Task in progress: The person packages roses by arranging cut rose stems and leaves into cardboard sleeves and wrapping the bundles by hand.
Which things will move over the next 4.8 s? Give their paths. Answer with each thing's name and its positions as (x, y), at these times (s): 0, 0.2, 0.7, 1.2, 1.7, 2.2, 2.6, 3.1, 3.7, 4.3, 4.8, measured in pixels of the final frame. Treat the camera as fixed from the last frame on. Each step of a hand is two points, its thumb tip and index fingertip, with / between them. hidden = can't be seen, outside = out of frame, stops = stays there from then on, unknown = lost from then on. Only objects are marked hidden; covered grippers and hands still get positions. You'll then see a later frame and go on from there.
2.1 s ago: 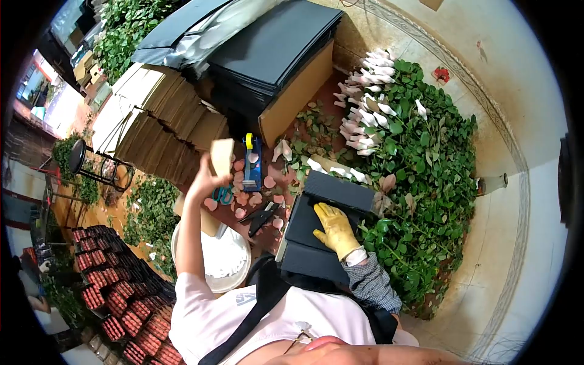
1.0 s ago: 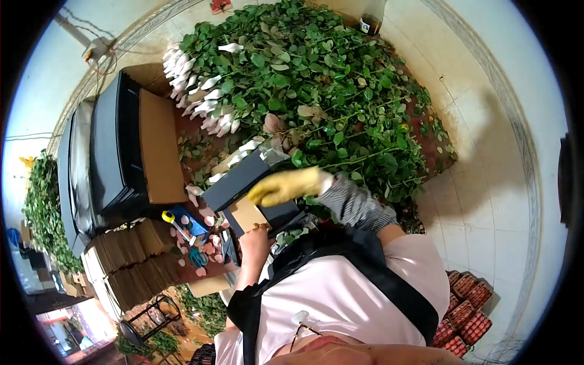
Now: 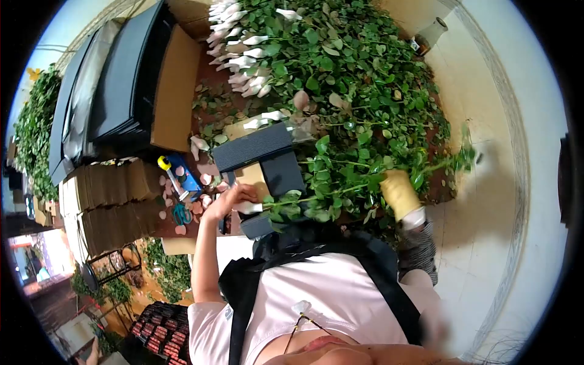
long-stemmed rose with brownish leaves: (330, 108) (330, 108) (336, 116) (326, 156) (330, 187) (324, 185) (324, 185) (324, 185) (324, 185) (324, 185) hidden
long-stemmed pink rose: hidden hidden hidden hidden (332, 125) (334, 118) (322, 149) (328, 172) (324, 173) (324, 173) hidden
long-stemmed pink rose: hidden hidden hidden hidden hidden hidden hidden (332, 120) (318, 114) (353, 111) (328, 167)
left hand: (244, 187)/(254, 190) (261, 213)/(263, 201) (264, 210)/(263, 197) (259, 206)/(254, 200) (261, 211)/(260, 194) (261, 203)/(257, 194) (258, 203)/(253, 195) (257, 203)/(255, 189) (260, 205)/(261, 198) (260, 202)/(251, 180) (256, 201)/(252, 183)
right hand: (385, 179)/(382, 178) (370, 183)/(371, 171) (349, 121)/(347, 116) (344, 159)/(339, 153) (334, 192)/(330, 183) (350, 120)/(351, 107) (354, 143)/(343, 141) (351, 176)/(344, 160) (325, 110)/(321, 107) (384, 132)/(378, 120) (334, 166)/(335, 167)

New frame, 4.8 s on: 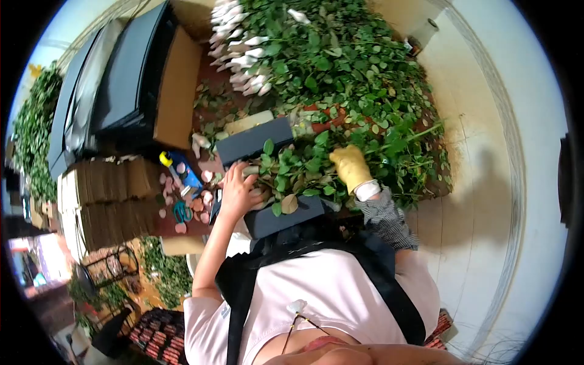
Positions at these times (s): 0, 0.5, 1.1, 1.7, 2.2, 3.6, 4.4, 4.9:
long-stemmed pink rose: hidden (341, 86) (331, 69) (314, 131) (333, 154) (323, 152) stops
white mesh bud sleeves: hidden hidden hidden hidden hidden hidden (231, 200) (253, 194)
left hand: (259, 194)/(255, 175) (257, 196)/(256, 174) (261, 195)/(255, 176) (262, 194)/(255, 175) (261, 193)/(254, 177) (261, 192)/(254, 174) (215, 203)/(218, 208) (250, 193)/(248, 195)
right hand: (334, 160)/(335, 160) (348, 90)/(353, 77) (353, 89)/(357, 86) (346, 133)/(347, 139) (355, 154)/(354, 158) (345, 163)/(340, 147) (295, 207)/(285, 196) (277, 190)/(277, 184)

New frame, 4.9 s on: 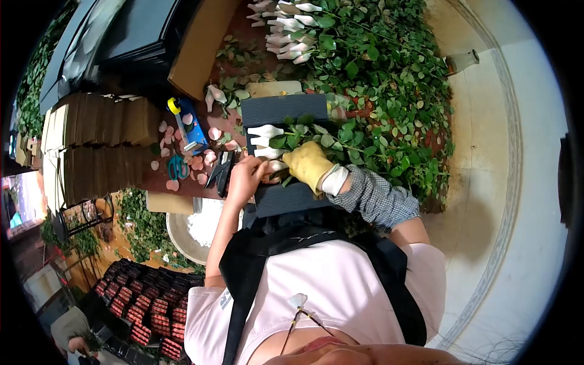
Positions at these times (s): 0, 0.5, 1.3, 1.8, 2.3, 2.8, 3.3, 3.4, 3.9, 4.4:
long-stemmed pink rose: (347, 148) (347, 148) (350, 144) (351, 143) (350, 140) (355, 143) (359, 142) (359, 143) (360, 142) hidden
long-stemmed pink rose: (345, 138) (345, 138) (350, 135) (350, 135) (347, 131) (351, 132) (356, 131) (356, 132) (351, 132) (346, 137)
white mesh bud sleeves: (269, 166) (266, 152) (270, 135) (232, 155) (208, 185) hidden hidden hidden hidden hidden
pink rose head: hidden hidden hidden hidden (268, 136) (280, 138) (284, 138) (285, 138) (230, 157) hidden
left hand: (267, 164)/(262, 167) (264, 152)/(255, 154) (263, 140)/(257, 144) (216, 148)/(218, 148) (202, 183)/(196, 185) (241, 169)/(235, 160) (282, 145)/(272, 136) (282, 144)/(272, 136) (234, 157)/(226, 159) (226, 201)/(224, 202)
right hand: (293, 168)/(293, 161) (286, 154)/(289, 149) (292, 140)/(296, 143) (289, 139)/(293, 136) (289, 136)/(295, 134) (289, 144)/(287, 139) (293, 143)/(284, 133) (293, 144)/(285, 133) (285, 142)/(291, 139) (287, 156)/(284, 139)

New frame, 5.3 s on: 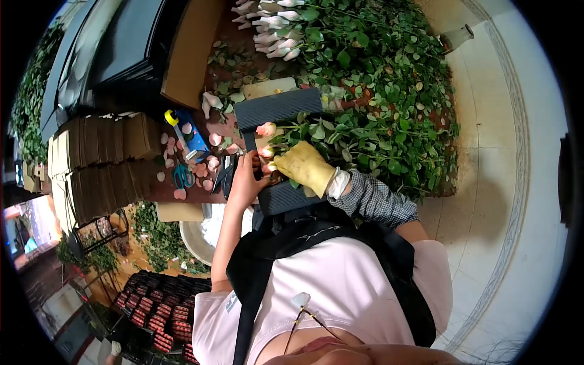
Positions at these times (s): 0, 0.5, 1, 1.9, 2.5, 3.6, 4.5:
leafy rose with white bud sleeve: hidden hidden hidden (358, 59) (349, 45) (347, 73) hidden
leafy rose with white bud sleeve: hidden hidden hidden hidden hidden (377, 24) (364, 60)
left hand: (267, 176)/(256, 151) (273, 160)/(273, 151) (280, 168)/(277, 149) (265, 163)/(268, 142) (275, 171)/(267, 142) stops
right hand: (280, 165)/(286, 167) (281, 168)/(284, 165) (331, 136)/(336, 132) (361, 77)/(358, 63) (352, 48)/(348, 47) (376, 28)/(372, 30) (356, 7)/(354, 1)

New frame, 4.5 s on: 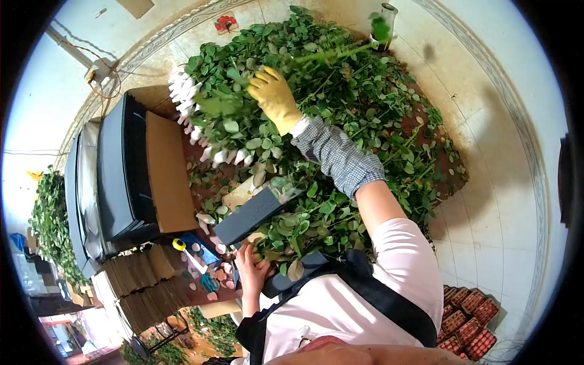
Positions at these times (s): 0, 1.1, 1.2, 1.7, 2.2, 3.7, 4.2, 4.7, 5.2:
long-stemmed pink rose: (269, 78) (281, 130) (281, 130) (288, 109) (262, 75) (304, 214) stops
left hand: (266, 263)/(251, 246) (266, 260)/(249, 245) (267, 261)/(250, 245) (267, 262)/(250, 245) (266, 261)/(248, 246) (246, 278)/(243, 275) (283, 275)/(274, 278) (282, 276)/(275, 278) (238, 256)/(239, 250)
right hand: (257, 91)/(251, 88) (325, 158)/(324, 153) (307, 165)/(304, 156) (300, 91)/(300, 88) (332, 60)/(323, 41) (284, 245)/(266, 230) (267, 257)/(257, 239) stops

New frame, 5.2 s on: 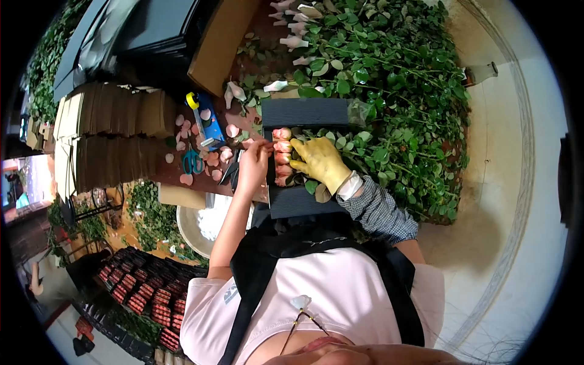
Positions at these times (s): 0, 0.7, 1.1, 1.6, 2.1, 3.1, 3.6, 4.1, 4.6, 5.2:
small brown cardboard piece: hidden hidden hidden (151, 113) (151, 113) (152, 117) (157, 116) (286, 164) (292, 157) (290, 162)
left hand: (264, 147)/(267, 142) (284, 149)/(273, 140) (284, 149)/(273, 141) (240, 154)/(243, 150) (165, 120)/(152, 112) (161, 128)/(155, 122) (169, 122)/(148, 118) (276, 164)/(275, 161) (295, 180)/(297, 143) (297, 180)/(293, 145)
right hand: (293, 163)/(299, 144) (296, 145)/(299, 137) (293, 148)/(287, 132) (294, 171)/(291, 155) (288, 171)/(289, 160) (291, 172)/(289, 161) (292, 172)/(289, 159) (297, 166)/(294, 155) (298, 149)/(302, 139) (325, 214)/(320, 198)

